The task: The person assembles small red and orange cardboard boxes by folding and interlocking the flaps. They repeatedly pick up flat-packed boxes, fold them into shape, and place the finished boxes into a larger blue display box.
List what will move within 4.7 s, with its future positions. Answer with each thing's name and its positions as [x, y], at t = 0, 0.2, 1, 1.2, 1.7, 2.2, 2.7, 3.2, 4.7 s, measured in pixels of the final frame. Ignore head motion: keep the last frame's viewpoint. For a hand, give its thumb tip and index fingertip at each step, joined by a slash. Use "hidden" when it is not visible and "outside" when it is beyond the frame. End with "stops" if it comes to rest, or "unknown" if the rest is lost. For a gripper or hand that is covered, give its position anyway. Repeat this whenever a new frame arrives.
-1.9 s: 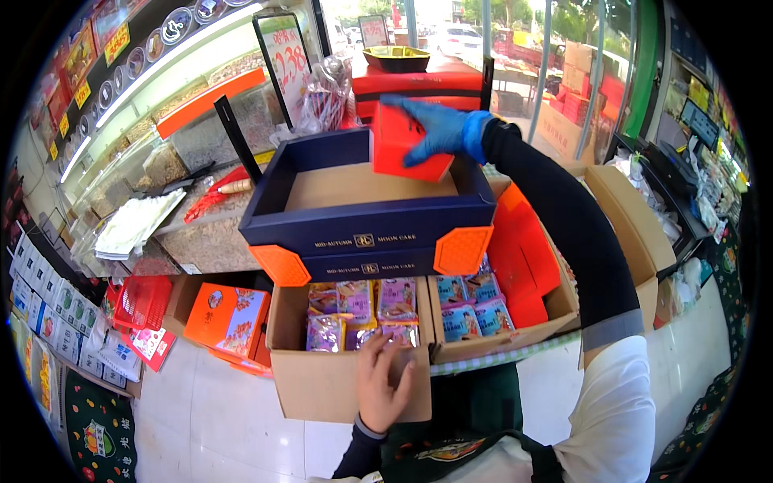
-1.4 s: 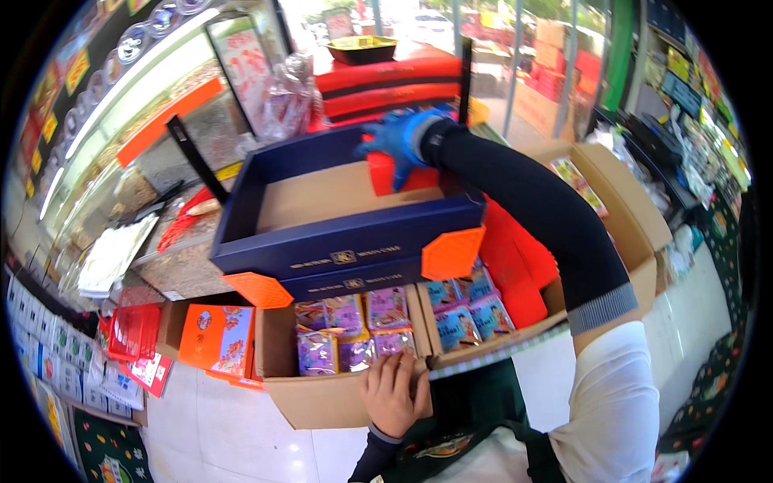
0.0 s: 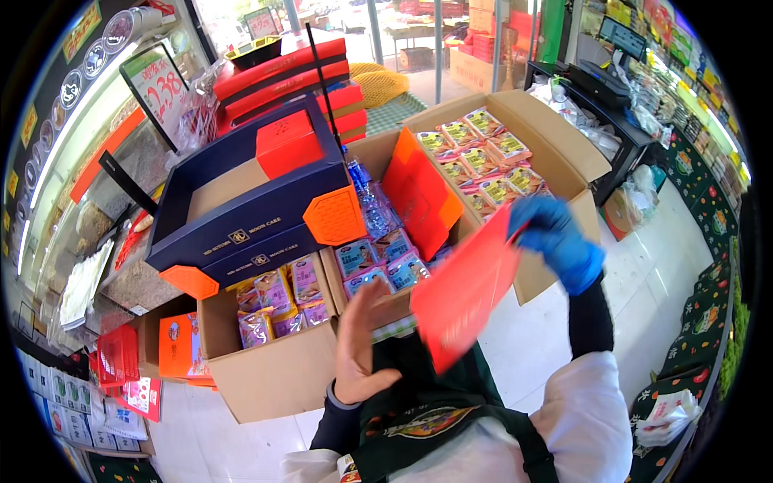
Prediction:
red cardboard gift box: [466, 287] [450, 349] [445, 343] [448, 322] [439, 342] [438, 375] [434, 389] [431, 391] [425, 400]
left hand: [403, 374]/[363, 293] [440, 415]/[440, 328] [438, 347]/[395, 333] [431, 337]/[388, 321] [434, 359]/[353, 312] [430, 391]/[383, 334] [412, 395]/[404, 372] [405, 395]/[403, 387] [414, 400]/[415, 384]
right hand: [515, 243]/[508, 227] [472, 305]/[467, 288] [479, 344]/[474, 297] [481, 331]/[479, 300] [467, 362]/[471, 305] [464, 386]/[464, 334] [461, 378]/[449, 363] [460, 377]/[452, 370] [457, 385]/[446, 359]

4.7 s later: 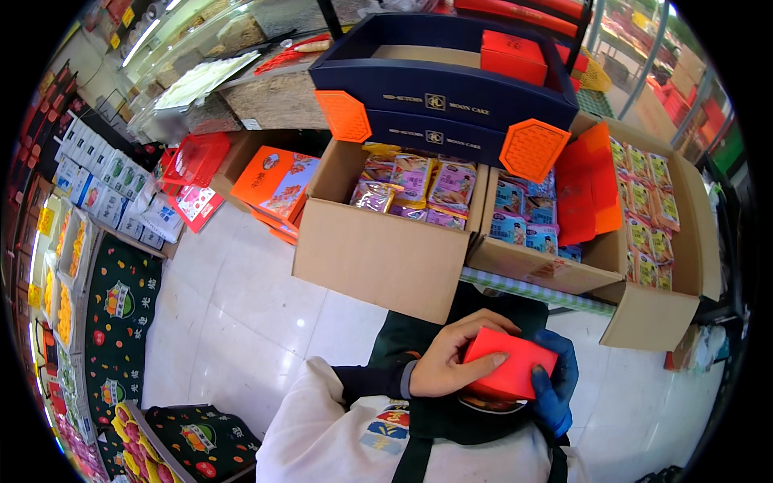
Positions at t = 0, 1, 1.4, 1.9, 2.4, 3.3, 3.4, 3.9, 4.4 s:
red cardboard gift box: [507, 366] [503, 384] [495, 381] [502, 375] [507, 371] [573, 300] [572, 285] [554, 266] [557, 266]
yellow and pink mooncake packet: hidden hidden hidden hidden [671, 210] [671, 210] [671, 210] [658, 204] [652, 202]
left hand: [500, 359]/[508, 344] [449, 425]/[538, 335] [449, 419]/[519, 340] [458, 424]/[519, 338] [465, 415]/[537, 331] [563, 293]/[545, 221] [551, 283]/[532, 216] [529, 256]/[512, 208] [536, 259]/[522, 210]
right hand: [534, 371]/[541, 341] [530, 415]/[543, 398] [522, 388]/[535, 376] [521, 370]/[520, 322] [503, 371]/[535, 301] [573, 337]/[588, 253] [614, 285]/[638, 210] [652, 211]/[663, 215] [659, 209]/[667, 205]

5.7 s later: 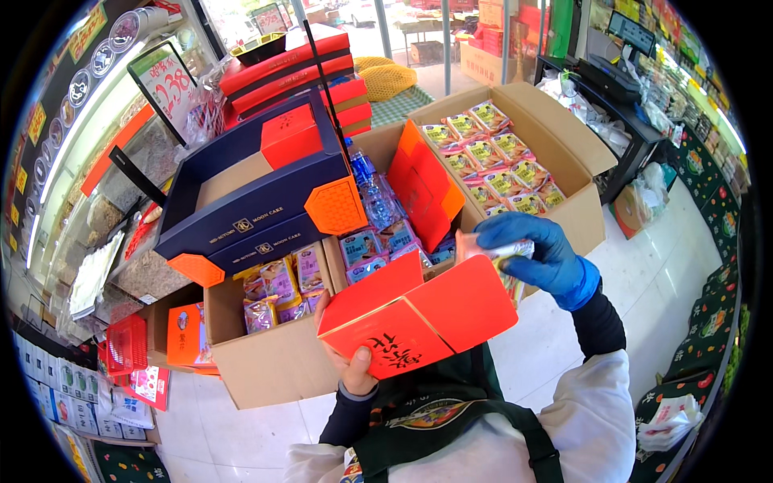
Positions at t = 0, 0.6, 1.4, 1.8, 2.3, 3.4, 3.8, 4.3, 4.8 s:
red cardboard gift box: [405, 321] [414, 330] [404, 323] [452, 327] [451, 363] [441, 375] [439, 375] [440, 381] [441, 381]
yellow and pink mooncake packet: [495, 256] [493, 282] hidden hidden hidden hidden hidden hidden hidden
left hand: [366, 351]/[328, 295] [383, 366]/[340, 308] [366, 364]/[333, 318] [423, 360]/[394, 338] [434, 367]/[429, 342] [410, 375]/[415, 369] [416, 378]/[417, 376] [417, 370]/[421, 350] [427, 372]/[429, 356]
right hand: [503, 269]/[484, 243] [492, 304]/[462, 290] [489, 319]/[457, 274] [475, 324]/[472, 293] [473, 350]/[458, 340] [469, 359]/[462, 353] [470, 369]/[461, 360] [465, 361]/[450, 345] [461, 363]/[451, 348]

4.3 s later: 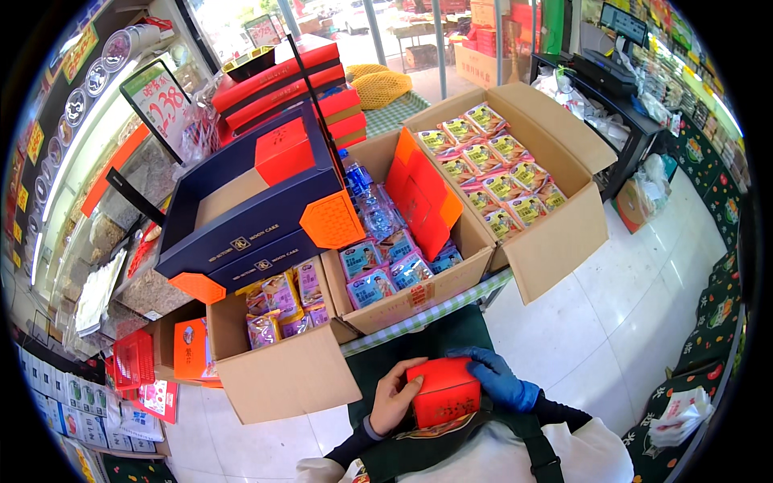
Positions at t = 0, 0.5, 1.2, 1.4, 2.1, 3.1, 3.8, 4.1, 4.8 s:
red cardboard gift box: [443, 391] [444, 392] [444, 391] [444, 394] [444, 396] [418, 327] [243, 156] [254, 156] [280, 159]
left hand: [420, 381]/[424, 360] [429, 383]/[431, 367] [417, 364]/[428, 367] [416, 364]/[428, 367] [419, 367]/[429, 367] [408, 366]/[365, 324] [277, 378]/[239, 344] [206, 232]/[194, 211] [269, 163]/[274, 150]
right hand: [468, 370]/[453, 354] [464, 373]/[453, 358] [465, 369]/[452, 359] [464, 361]/[450, 358] [463, 363]/[449, 363] [507, 337]/[504, 269] [279, 159]/[249, 105] [293, 166]/[251, 120] [298, 175]/[252, 134]

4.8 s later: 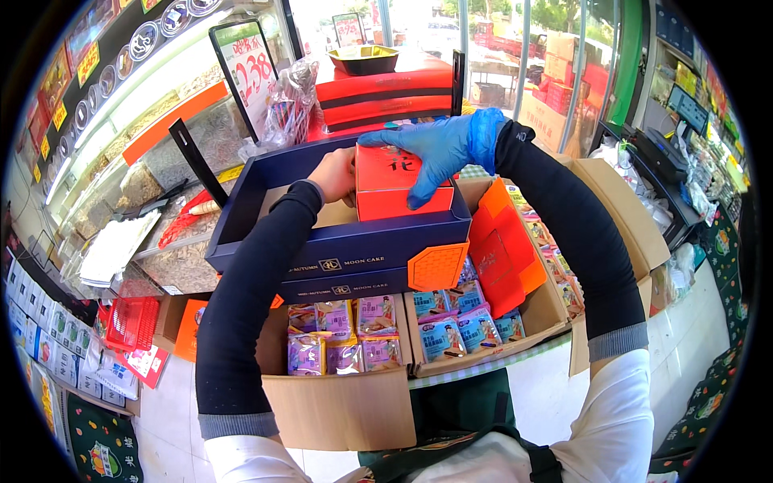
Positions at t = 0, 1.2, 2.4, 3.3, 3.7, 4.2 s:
red cardboard gift box: [500, 250] [500, 250] [497, 262] [529, 396] [528, 386] [523, 380]
left hand: [365, 175]/[372, 162] [349, 201]/[371, 188] [401, 407]/[410, 401] [525, 459]/[523, 390] [510, 408]/[476, 356] [472, 381]/[462, 360]
right hand: [416, 206]/[365, 140] [450, 178]/[444, 160] [507, 246]/[502, 220] [528, 393]/[516, 351] [522, 415]/[517, 361] [527, 406]/[534, 365]

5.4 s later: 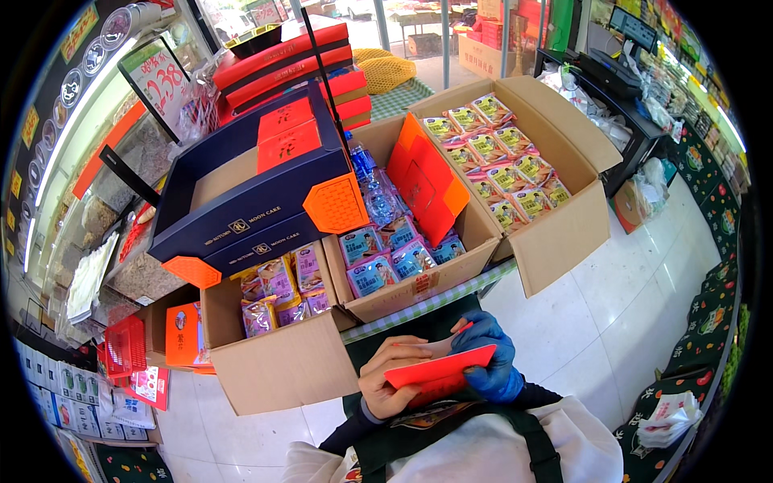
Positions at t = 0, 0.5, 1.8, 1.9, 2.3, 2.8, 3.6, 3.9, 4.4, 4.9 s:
red cardboard gift box: [440, 372] [435, 366] [449, 395] [448, 401] [449, 398] [445, 401] [443, 394] [442, 394] [449, 395] [449, 387]
left hand: [425, 382]/[423, 358] [420, 370]/[403, 326] [410, 406]/[447, 333] [408, 397]/[449, 335] [421, 375]/[435, 346] [402, 382]/[431, 338] [416, 376]/[432, 345] [416, 378]/[431, 350] [422, 371]/[438, 349] [426, 366]/[442, 336]
right hand: [459, 370]/[456, 349] [465, 358]/[460, 315] [476, 374]/[459, 357] [476, 380]/[461, 363] [478, 384]/[465, 368] [480, 384]/[465, 378] [469, 402]/[461, 392] [469, 410]/[464, 399] [473, 381]/[457, 372] [464, 373]/[447, 360]

